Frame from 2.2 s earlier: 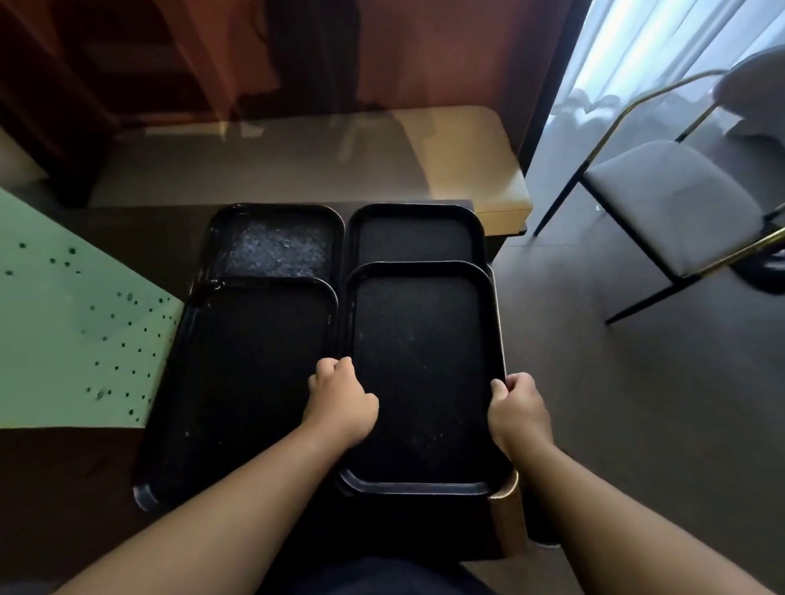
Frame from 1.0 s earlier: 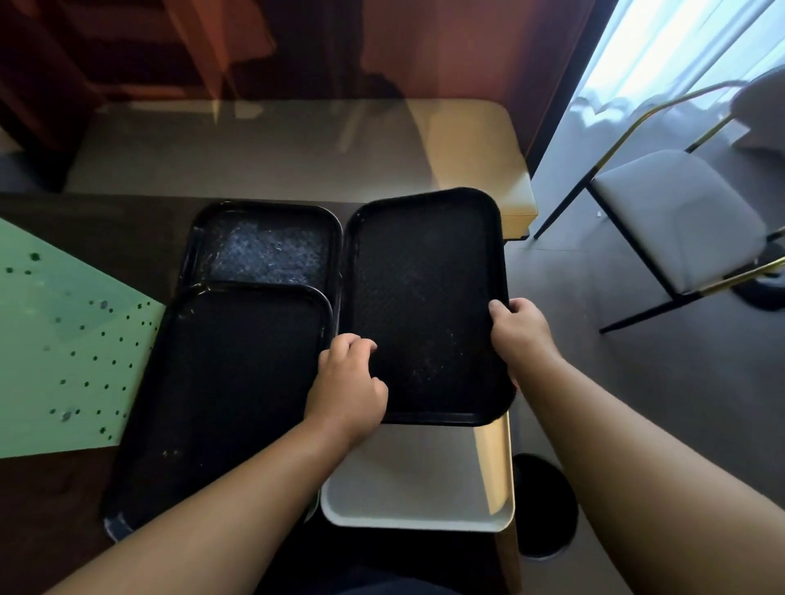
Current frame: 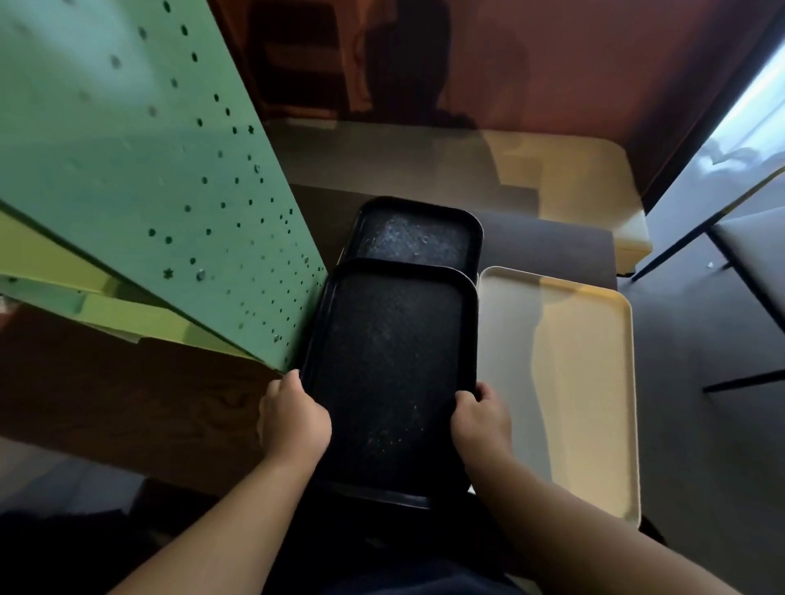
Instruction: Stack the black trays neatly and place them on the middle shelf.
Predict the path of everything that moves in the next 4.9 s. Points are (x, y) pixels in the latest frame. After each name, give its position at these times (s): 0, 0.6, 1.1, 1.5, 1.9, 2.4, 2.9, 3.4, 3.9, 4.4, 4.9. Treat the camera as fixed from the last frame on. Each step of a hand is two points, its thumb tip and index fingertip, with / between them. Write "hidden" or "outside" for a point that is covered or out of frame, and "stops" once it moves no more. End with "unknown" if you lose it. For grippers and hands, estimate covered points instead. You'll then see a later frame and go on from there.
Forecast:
black plastic tray: (390, 374) (379, 369) (398, 341) (416, 294) (401, 286) (400, 288) (414, 288) (440, 212) (409, 94) hidden hidden
black tray with whitish scuffs: (417, 239) (417, 239) (417, 239) (417, 239) hidden hidden hidden (442, 251) (454, 220) (344, 313) (1, 279)
left hand: (297, 404)/(289, 369) (289, 404)/(286, 358) (332, 383)/(293, 352) (354, 322)/(322, 295) (349, 328)/(318, 297) (349, 329)/(319, 298) (337, 320)/(324, 305) (325, 171)/(336, 223) (251, 209)/(191, 126) unknown
right hand: (462, 396)/(451, 392) (448, 384)/(455, 380) (470, 362)/(470, 363) (483, 308)/(484, 311) (457, 304)/(465, 305) (457, 306)/(463, 318) (479, 278)/(478, 287) (536, 227)/(509, 234) (635, 166)/(607, 221) (631, 310)/(603, 501) unknown

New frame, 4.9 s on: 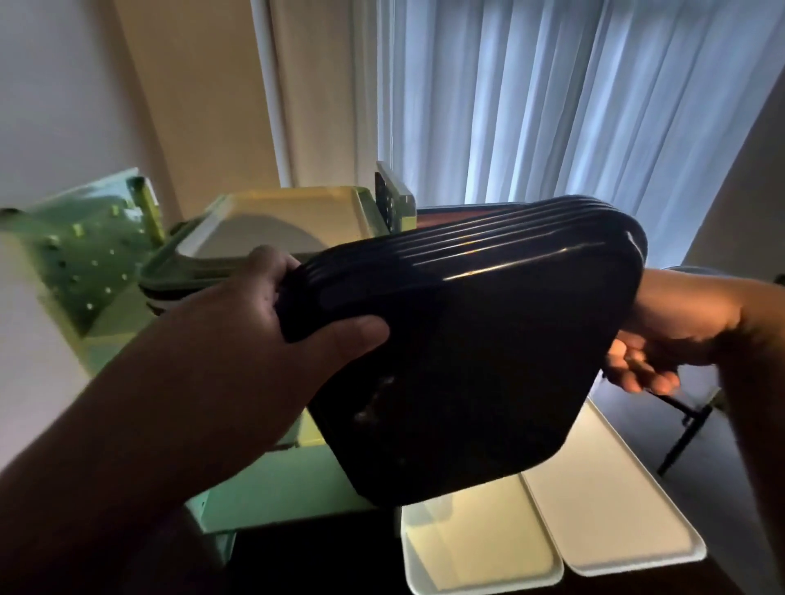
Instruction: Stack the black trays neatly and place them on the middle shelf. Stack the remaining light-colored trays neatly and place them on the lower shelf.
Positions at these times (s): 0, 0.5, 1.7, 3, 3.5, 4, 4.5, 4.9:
black plastic tray: (460, 252) (267, 96) (320, 396) (311, 377) (228, 492) stops
black tray with whitish scuffs: (464, 368) outside hidden hidden hidden hidden hidden hidden
cream tray: (607, 497) (607, 497) (607, 497) (607, 497) (607, 497) (576, 470) (574, 474) (561, 434)
right hand: (597, 334)/(626, 370) (437, 249)/(450, 343) (408, 417)/(377, 417) (391, 396)/(402, 406) (511, 426)/(505, 430) (644, 474)/(649, 468) (658, 480)/(658, 487) (645, 434)/(646, 449)

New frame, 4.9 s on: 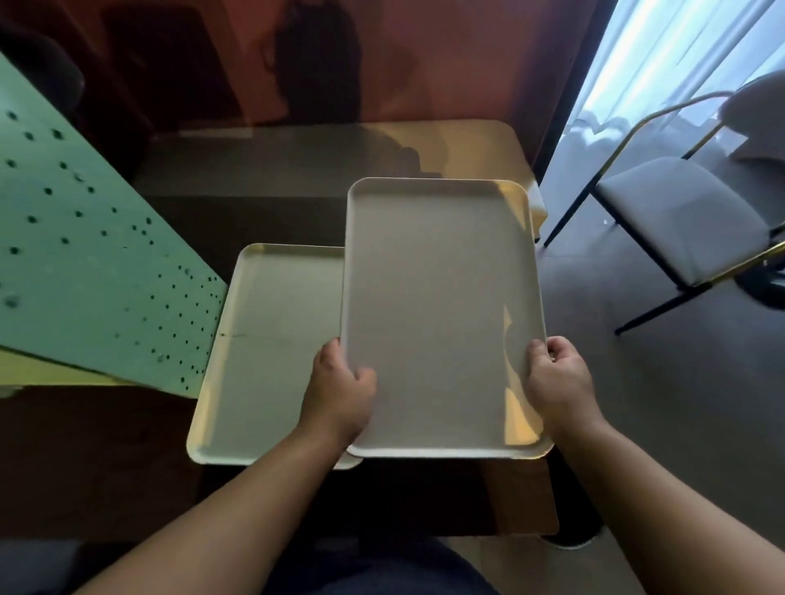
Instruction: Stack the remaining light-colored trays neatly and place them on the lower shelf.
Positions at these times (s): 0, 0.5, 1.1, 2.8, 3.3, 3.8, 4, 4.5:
cream tray: (442, 313) (315, 345) (302, 347) hidden outside outside outside (23, 376)
pale greenish-cream tray: (276, 350) (276, 350) hidden outside outside outside outside hidden
left hand: (357, 376)/(345, 354) (229, 395)/(221, 375) (229, 413)/(217, 380) unknown
right hand: (537, 340)/(528, 358) (389, 377)/(382, 373) (363, 387)/(361, 367) unknown

